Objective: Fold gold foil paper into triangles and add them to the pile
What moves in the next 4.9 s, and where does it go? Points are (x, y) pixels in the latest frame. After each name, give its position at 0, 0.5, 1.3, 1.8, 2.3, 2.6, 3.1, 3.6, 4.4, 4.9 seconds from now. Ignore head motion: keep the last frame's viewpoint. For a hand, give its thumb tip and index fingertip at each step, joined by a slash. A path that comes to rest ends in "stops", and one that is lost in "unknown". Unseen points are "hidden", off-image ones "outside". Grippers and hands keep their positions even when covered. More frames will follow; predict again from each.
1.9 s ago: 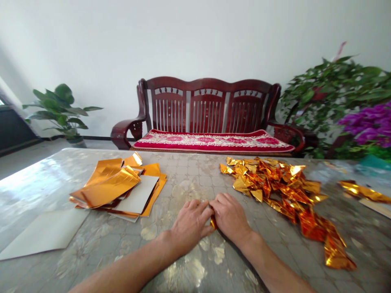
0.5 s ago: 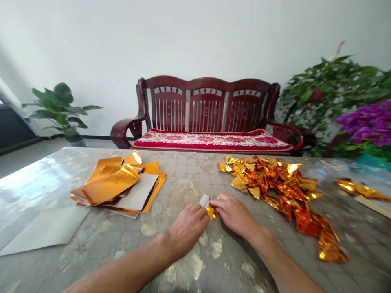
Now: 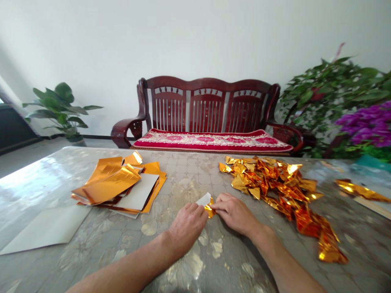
folded gold foil paper: (208, 206) (207, 205) (205, 200) (204, 200) (204, 199) stops
left hand: (203, 221)/(205, 221) (205, 217)/(207, 214) (202, 214)/(211, 210) (202, 216)/(207, 215) (203, 215)/(209, 213) (203, 215)/(209, 213) (202, 215)/(209, 213) (202, 212)/(212, 204) (202, 211)/(211, 204) (201, 212)/(206, 209)
right hand: (217, 208)/(210, 211) (215, 207)/(209, 206) (214, 202)/(211, 203) (211, 200)/(213, 202) (211, 200)/(213, 202) (212, 199)/(212, 198) (213, 196)/(213, 199) (214, 195)/(214, 198) (220, 199)/(209, 200) (219, 200)/(211, 201)

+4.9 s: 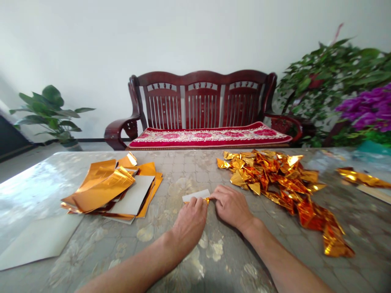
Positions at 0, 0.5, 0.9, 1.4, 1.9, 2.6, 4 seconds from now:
folded gold foil paper: (200, 196) (202, 200) (202, 202) (203, 202) (203, 204) (203, 204) (204, 191)
left hand: (199, 212)/(205, 209) (196, 212)/(206, 210) (190, 203)/(195, 198) (194, 200)/(192, 195) (194, 198)/(193, 203) (197, 200)/(194, 197) (200, 200)/(205, 199)
right hand: (218, 198)/(210, 200) (208, 196)/(211, 197) (211, 197)/(202, 186) (211, 197)/(205, 193) (209, 198)/(211, 203) (209, 199)/(209, 199) (206, 190)/(206, 193)

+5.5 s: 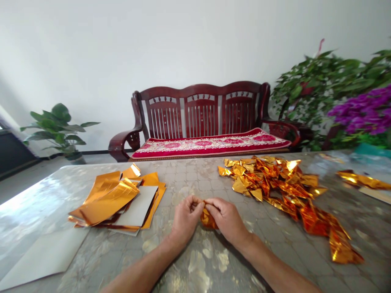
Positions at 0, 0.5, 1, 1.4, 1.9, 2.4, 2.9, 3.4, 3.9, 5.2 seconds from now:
folded gold foil paper: (207, 215) (206, 214) (205, 211) (201, 203) (201, 204) (199, 205) (198, 202) (199, 203) (205, 205) (207, 213)
left hand: (203, 203)/(202, 207) (202, 204)/(201, 207) (204, 204)/(200, 207) (194, 196)/(192, 201) (196, 197)/(194, 201) (196, 195)/(190, 198) (194, 194)/(189, 196) (195, 195)/(191, 198) (197, 204)/(194, 202) (198, 215)/(200, 215)
right hand: (208, 205)/(202, 207) (207, 206)/(205, 211) (208, 206)/(205, 207) (211, 204)/(207, 198) (210, 204)/(206, 207) (214, 198)/(205, 196) (209, 206)/(204, 197) (210, 205)/(207, 202) (216, 205)/(214, 203) (217, 210)/(208, 210)

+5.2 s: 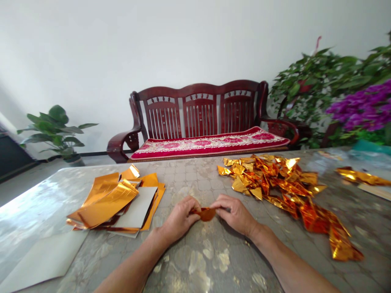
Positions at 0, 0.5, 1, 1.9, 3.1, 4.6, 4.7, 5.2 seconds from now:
folded gold foil paper: (207, 213) (202, 207) (205, 209) (206, 211) (206, 214) (204, 209) (204, 208) (203, 206)
left hand: (198, 215)/(199, 215) (195, 209)/(198, 213) (198, 211)/(200, 217) (202, 215)/(204, 219) (201, 218)/(204, 223) (199, 212)/(203, 214) (199, 210)/(202, 208) (199, 208)/(203, 207)
right hand: (217, 209)/(208, 210) (216, 208)/(207, 211) (214, 210)/(209, 214) (213, 211)/(205, 214) (212, 213)/(203, 217) (210, 210)/(202, 207) (211, 208)/(204, 201) (209, 208)/(202, 202)

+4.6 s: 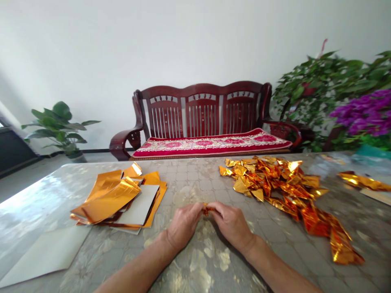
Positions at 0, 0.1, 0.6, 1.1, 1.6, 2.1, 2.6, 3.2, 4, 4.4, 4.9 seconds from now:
left hand: (201, 212)/(204, 214) (200, 210)/(204, 208) (200, 207)/(205, 207) (201, 209)/(204, 210) (200, 211)/(202, 215) (200, 215)/(203, 219) (199, 219)/(205, 220) (199, 208)/(201, 206) (201, 212)/(204, 215) stops
right hand: (211, 210)/(204, 207) (212, 208)/(206, 201) (211, 208)/(203, 201) (212, 208)/(206, 207) (211, 211)/(202, 207) (211, 211)/(204, 214) (211, 211)/(208, 220) (217, 209)/(210, 202) (213, 210)/(213, 213) stops

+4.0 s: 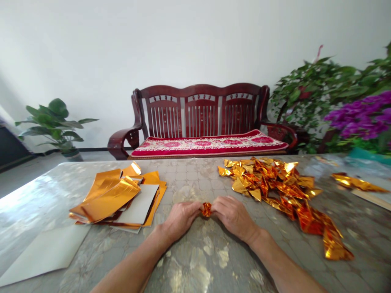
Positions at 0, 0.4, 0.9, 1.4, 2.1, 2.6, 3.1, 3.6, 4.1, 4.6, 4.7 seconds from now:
folded gold foil paper: (206, 209) (206, 209) (206, 209) (209, 200) (287, 181) hidden hidden hidden hidden hidden hidden
left hand: (201, 211)/(204, 214) (200, 210)/(203, 213) (200, 209)/(202, 214) (195, 204)/(197, 191) (192, 203)/(198, 201) (186, 199)/(192, 195) (164, 190)/(165, 188) (151, 191)/(149, 192) (155, 192)/(154, 192) (166, 195)/(170, 191) (168, 195)/(173, 192)
right hand: (212, 209)/(212, 212) (213, 208)/(212, 212) (213, 208)/(211, 211) (221, 202)/(213, 201) (281, 179)/(284, 172) (227, 199)/(223, 201) (226, 198)/(222, 200) (226, 198)/(222, 201) (263, 184)/(263, 176) (273, 187)/(270, 179) (273, 186)/(270, 177)

